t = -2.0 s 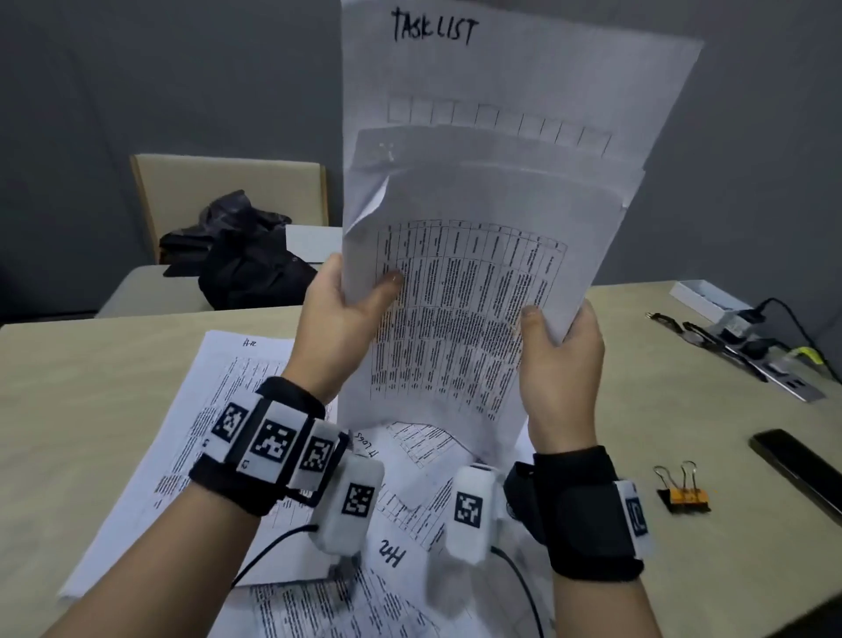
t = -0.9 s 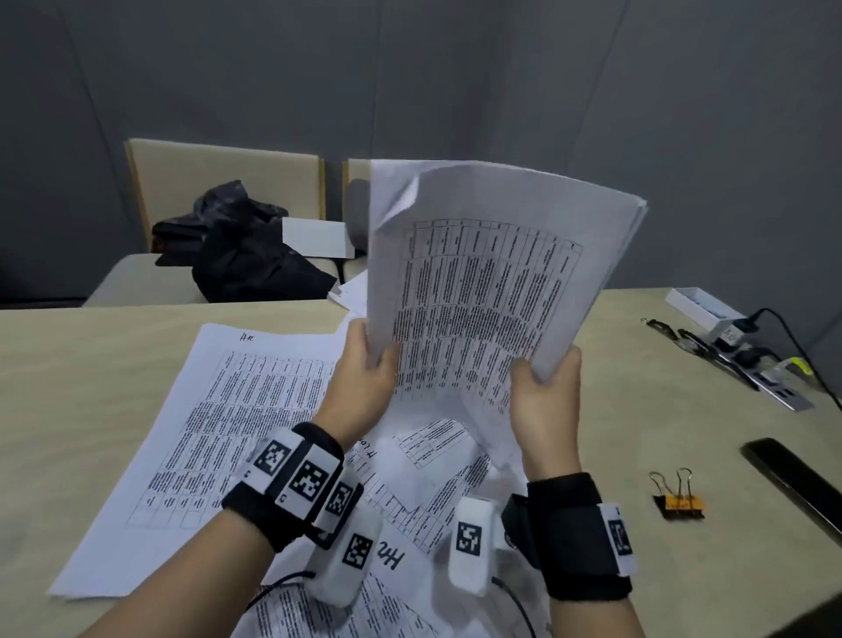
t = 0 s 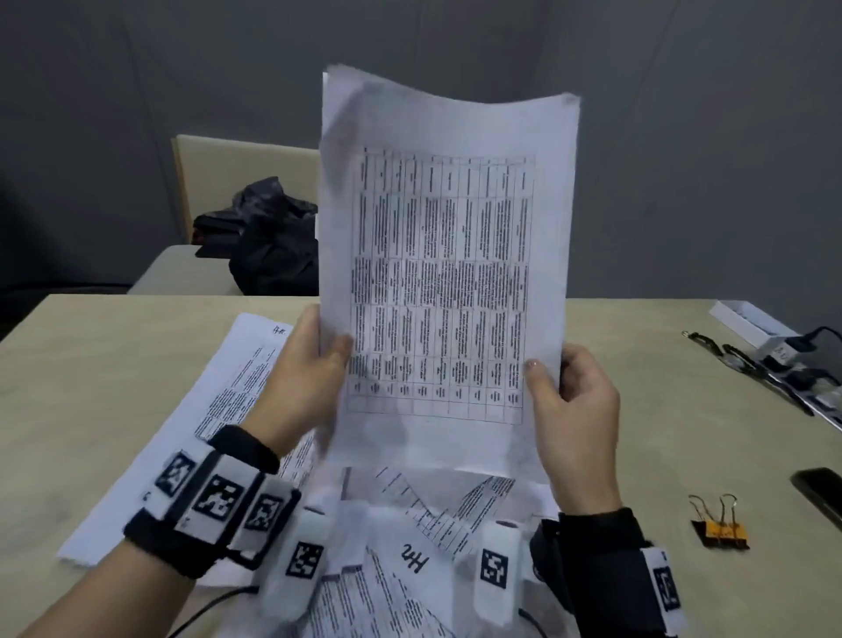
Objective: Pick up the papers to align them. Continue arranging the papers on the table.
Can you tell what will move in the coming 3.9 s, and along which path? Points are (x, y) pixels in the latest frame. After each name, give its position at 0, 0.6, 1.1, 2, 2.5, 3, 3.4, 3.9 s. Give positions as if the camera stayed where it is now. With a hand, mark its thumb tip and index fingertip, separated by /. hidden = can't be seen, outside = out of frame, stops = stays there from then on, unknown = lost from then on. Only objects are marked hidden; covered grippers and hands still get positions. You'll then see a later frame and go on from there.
stack of printed papers: (443, 283) (286, 435) (286, 430) (209, 460) (177, 443) stops
stack of printed papers: hidden (433, 394) (433, 394) (433, 394) (433, 394) (416, 372) (419, 371) (426, 370)
left hand: (347, 330)/(354, 316) (170, 425)/(153, 446) (194, 426)/(159, 448) (158, 429)/(123, 402) (335, 373)/(338, 363) (351, 393)/(334, 387) (361, 403)/(344, 374) (360, 406)/(343, 378)
right hand: (529, 362)/(524, 356) (358, 463)/(366, 477) (339, 456)/(365, 475) (373, 421)/(383, 400) (470, 359)/(482, 343) (456, 319)/(485, 323) (473, 335)/(516, 296) (481, 339)/(493, 322)

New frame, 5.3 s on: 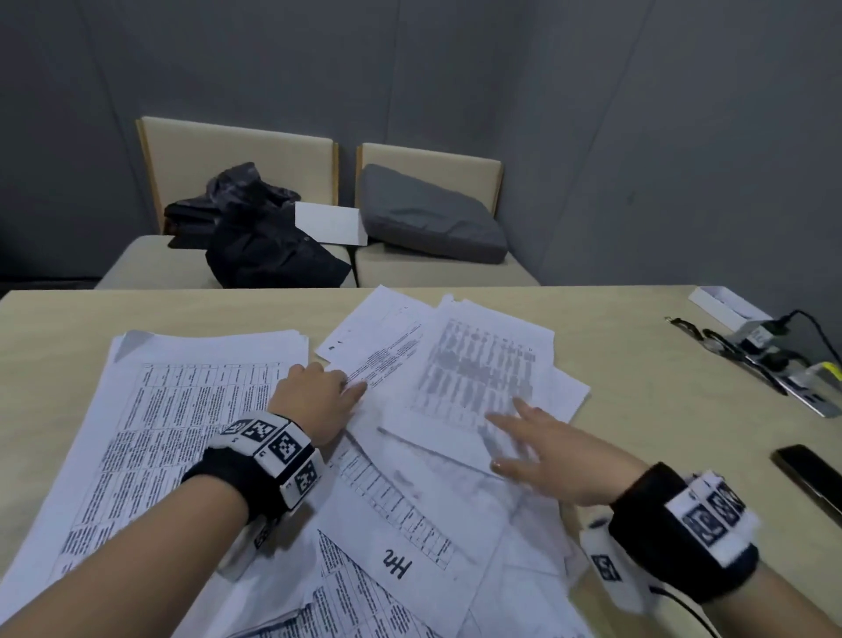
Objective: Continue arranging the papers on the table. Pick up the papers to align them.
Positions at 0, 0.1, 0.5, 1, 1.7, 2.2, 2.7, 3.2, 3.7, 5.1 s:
stack of printed papers: (474, 388) (481, 387) (456, 426) (436, 444) (446, 433) (507, 399) (527, 408) (524, 410) (475, 441) (460, 383)
left hand: (360, 385)/(340, 392) (362, 386)/(347, 385) (350, 388)/(339, 388) (356, 376)/(337, 395) (375, 414)/(348, 397) (344, 390)/(345, 396) (343, 391)/(346, 393) (386, 344)/(381, 342) (390, 315)/(392, 323) (402, 342)/(404, 319)
right hand: (485, 464)/(484, 412) (483, 478)/(491, 435) (464, 410)/(471, 395) (482, 449)/(475, 427) (500, 427)/(537, 382) (577, 390)/(574, 391) (590, 412)/(582, 402) (593, 412)/(579, 392) (522, 414)/(519, 400) (519, 382)/(524, 365)

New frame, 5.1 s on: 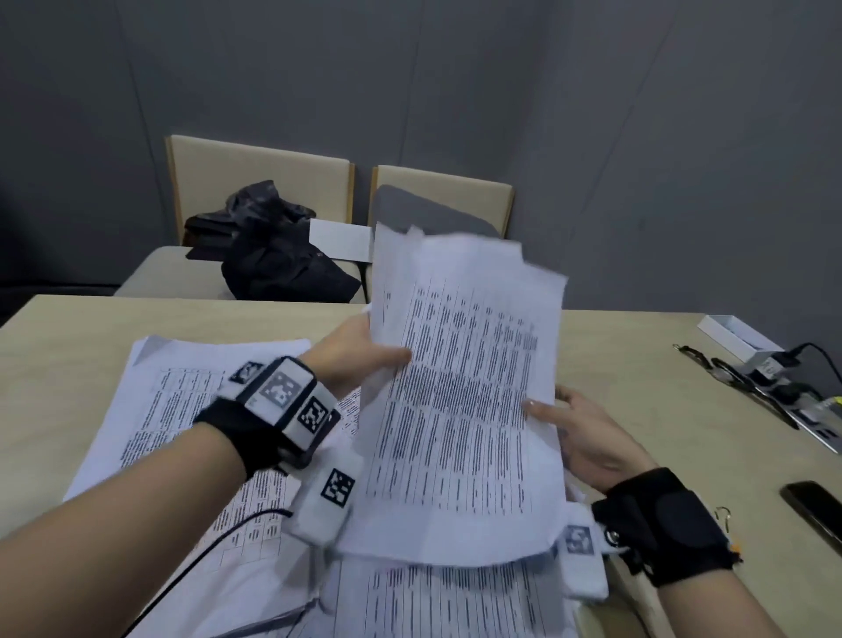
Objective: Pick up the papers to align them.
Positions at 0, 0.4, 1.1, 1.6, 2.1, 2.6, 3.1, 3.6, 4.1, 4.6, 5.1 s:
stack of printed papers: (460, 401) (494, 242) (489, 277) (482, 311) (470, 356) (488, 317) (504, 312) (491, 279) (470, 340) (385, 244) (235, 357)
left hand: (406, 359)/(409, 336) (417, 208)/(420, 179) (428, 249)/(418, 210) (428, 267)/(390, 242) (423, 318)/(407, 292) (431, 332)/(417, 302) (422, 295)/(418, 299) (372, 264)/(352, 243) (371, 333)/(374, 323) (307, 311)/(309, 312) (127, 396)/(163, 408)
right hand: (521, 403)/(527, 386) (551, 281)/(545, 267) (566, 263)/(566, 247) (542, 283)/(559, 266) (542, 310)/(543, 308) (525, 324)/(539, 308) (614, 244)/(672, 144) (616, 314)/(606, 296) (572, 371)/(559, 356) (503, 343)/(488, 348) (336, 383)/(323, 365)

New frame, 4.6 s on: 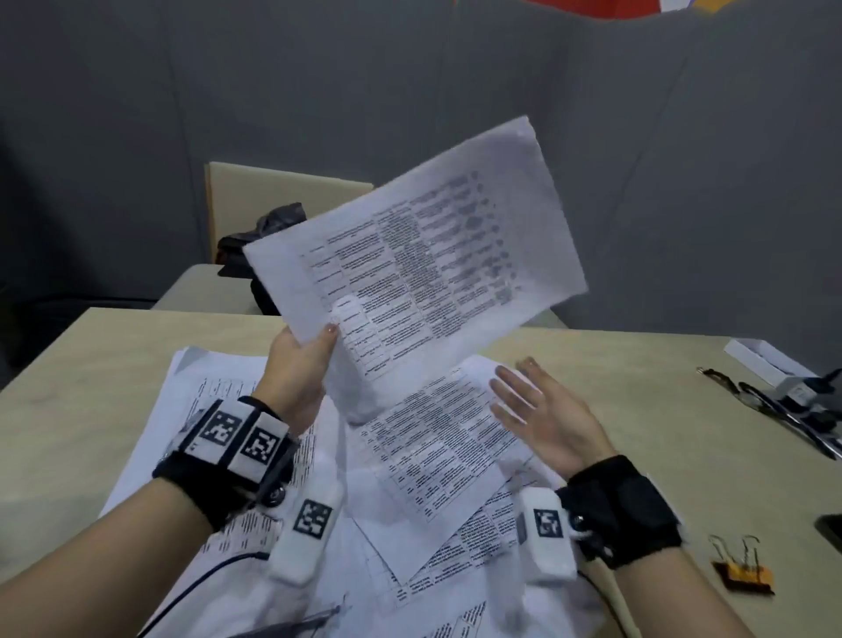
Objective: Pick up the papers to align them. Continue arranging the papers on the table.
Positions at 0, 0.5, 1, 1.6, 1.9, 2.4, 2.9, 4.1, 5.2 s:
stack of printed papers: (414, 266) (305, 360) (247, 457) (253, 473) (257, 472) (233, 447) stops
stack of printed papers: (434, 454) (434, 454) (434, 454) (434, 454) (434, 454) (434, 454) (457, 433) (476, 394) (678, 241)
left hand: (336, 326)/(337, 327) (172, 401)/(203, 413) (101, 482)/(118, 500) (133, 481)/(165, 488) (156, 460)/(149, 489) (330, 353)/(329, 357) (409, 446)/(373, 410) (413, 449)/(381, 394) (388, 372)/(380, 371)
right hand: (522, 360)/(507, 365) (360, 395)/(348, 378) (317, 450)/(324, 427) (319, 476)/(327, 449) (337, 455)/(358, 427) (487, 421)/(500, 393) (515, 424)/(549, 377) (582, 343)/(588, 332) (782, 269)/(806, 273)

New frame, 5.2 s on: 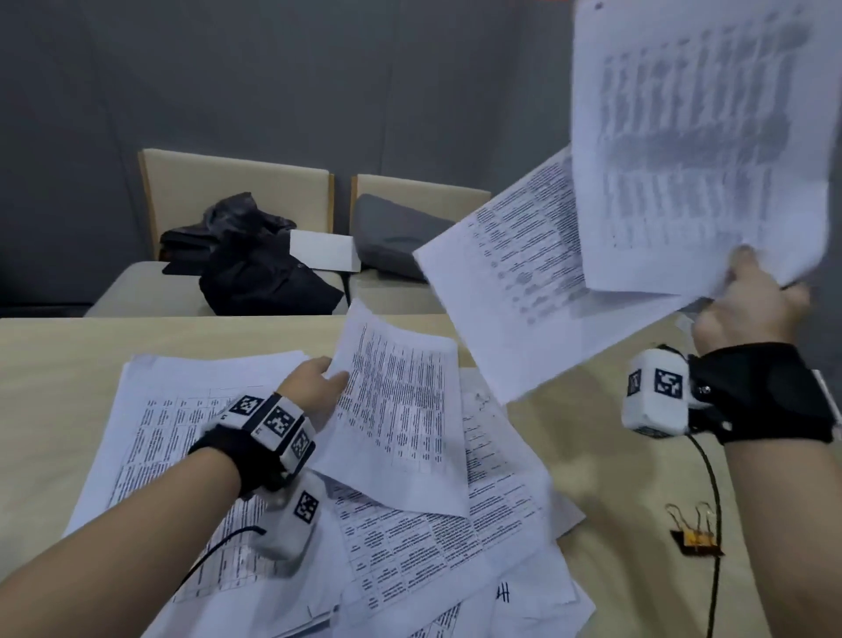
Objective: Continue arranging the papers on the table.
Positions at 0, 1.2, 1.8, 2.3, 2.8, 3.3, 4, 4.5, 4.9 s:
stack of printed papers: (631, 224) (406, 426) (407, 442) (409, 444) (411, 444) (410, 440) (454, 455) (579, 397) (491, 393)
left hand: (348, 370)/(340, 369) (348, 385)/(334, 433) (355, 425)/(345, 434) (354, 429)/(342, 437) (353, 428)/(342, 438) (352, 427)/(335, 441) (346, 426)/(331, 437) (345, 428)/(336, 427) (340, 419)/(329, 439)
right hand: (728, 247)/(748, 251) (477, 493)/(487, 460) (509, 503)/(528, 482) (493, 509)/(489, 483) (522, 483)/(583, 443) (517, 503)/(512, 495) (558, 500)/(552, 486) (726, 387)/(736, 389) (575, 401)/(566, 379)

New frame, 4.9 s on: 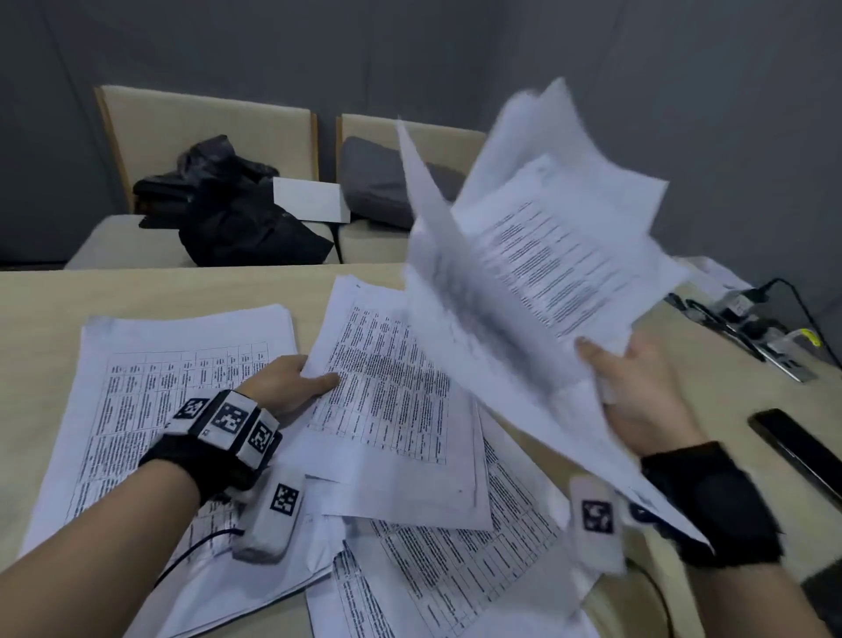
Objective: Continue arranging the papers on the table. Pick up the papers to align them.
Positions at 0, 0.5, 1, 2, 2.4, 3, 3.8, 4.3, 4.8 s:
stack of printed papers: (493, 335) (431, 420) (438, 407) (444, 402) (457, 401) (428, 436) (418, 434) (420, 430) (405, 355)
left hand: (335, 369)/(325, 389) (345, 387)/(333, 387) (343, 373)/(332, 385) (354, 381)/(337, 389) (354, 381)/(337, 387) (356, 382)/(336, 391) (355, 385)/(338, 387) (356, 379)/(336, 391) (357, 306)/(364, 280)
right hand: (578, 343)/(569, 322) (501, 396)/(501, 420) (517, 381)/(533, 407) (526, 397)/(541, 403) (612, 342)/(612, 347) (496, 440)/(509, 434) (450, 446)/(458, 406) (476, 420)/(472, 398) (469, 342)/(489, 331)

